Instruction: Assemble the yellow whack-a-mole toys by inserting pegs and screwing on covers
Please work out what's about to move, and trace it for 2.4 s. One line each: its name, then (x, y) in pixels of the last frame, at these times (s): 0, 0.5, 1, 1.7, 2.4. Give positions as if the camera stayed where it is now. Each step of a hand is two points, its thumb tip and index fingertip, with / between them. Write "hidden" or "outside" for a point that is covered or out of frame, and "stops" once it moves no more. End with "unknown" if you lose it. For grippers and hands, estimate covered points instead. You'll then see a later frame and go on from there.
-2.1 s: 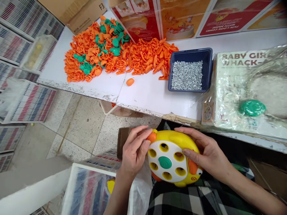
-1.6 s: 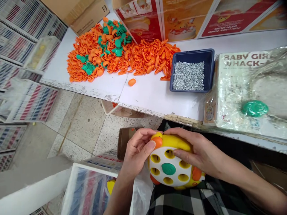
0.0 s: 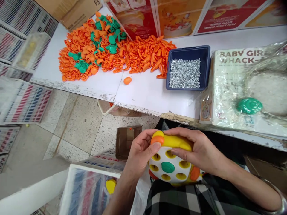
assembled yellow whack-a-mole toy: (173, 160) (168, 152) (164, 152) (165, 169) (164, 161)
left hand: (160, 145)/(159, 133) (169, 156)/(168, 138) (168, 155)/(166, 138) (164, 153)/(164, 140) (164, 159)/(162, 138)
right hand: (171, 150)/(163, 136) (176, 147)/(168, 123) (167, 147)/(160, 131) (162, 143)/(158, 143) (165, 149)/(156, 133)

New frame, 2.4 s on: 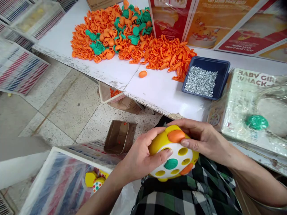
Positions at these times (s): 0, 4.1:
left hand: (174, 152)/(172, 133) (150, 76)/(149, 74)
right hand: (177, 142)/(168, 127) (196, 149)/(179, 149)

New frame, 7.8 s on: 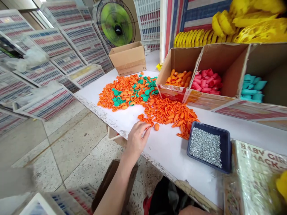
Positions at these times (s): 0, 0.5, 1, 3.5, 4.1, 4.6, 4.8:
orange peg: hidden hidden hidden (266, 33) outside hidden hidden
left hand: (149, 128)/(150, 126) (159, 124)/(159, 126) (168, 126)/(165, 128) (263, 41)/(247, 44) outside (228, 71)/(221, 70) (230, 64)/(221, 65)

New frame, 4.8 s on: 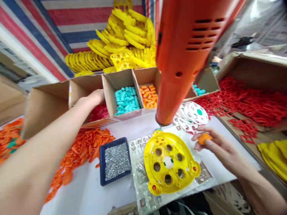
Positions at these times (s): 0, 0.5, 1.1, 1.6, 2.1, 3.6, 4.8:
orange peg: (204, 139) (196, 145) (182, 147) (170, 148) stops
pink peg: hidden hidden (119, 159) (150, 162) (154, 153) (159, 151) (158, 153)
left hand: (110, 91)/(106, 92) (109, 99)/(100, 98) (121, 165)/(121, 153) (152, 164)/(153, 154) (161, 154)/(152, 156) (159, 153)/(162, 151) unknown
right hand: (204, 139)/(197, 132) (195, 147)/(193, 143) (176, 148)/(166, 153) (175, 150)/(167, 147) (182, 155)/(174, 153) (177, 148)/(170, 147) (197, 143)/(190, 141)

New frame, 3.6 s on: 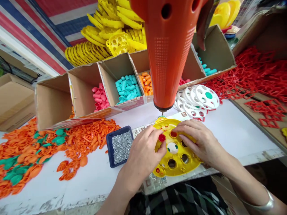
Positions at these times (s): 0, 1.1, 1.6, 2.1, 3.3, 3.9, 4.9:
teal peg: hidden hidden (125, 115) (134, 147) (161, 152) hidden (162, 152)
orange peg: hidden hidden hidden hidden (196, 154) (180, 158) (173, 167)
right hand: (181, 134)/(173, 134) (204, 128)/(195, 126) unknown

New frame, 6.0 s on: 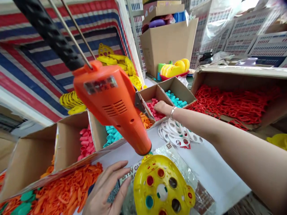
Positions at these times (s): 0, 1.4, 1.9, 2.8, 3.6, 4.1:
pink peg: hidden (169, 187) (189, 191) (186, 198) (179, 203) (175, 205)
left hand: (127, 180)/(130, 171) (166, 204)/(162, 191) outside/(173, 199) outside/(171, 196) unknown
right hand: (154, 112)/(155, 108) (170, 206)/(158, 198) (187, 206)/(182, 200) (181, 211)/(184, 214) (173, 100)/(174, 97) (173, 99)/(174, 96)

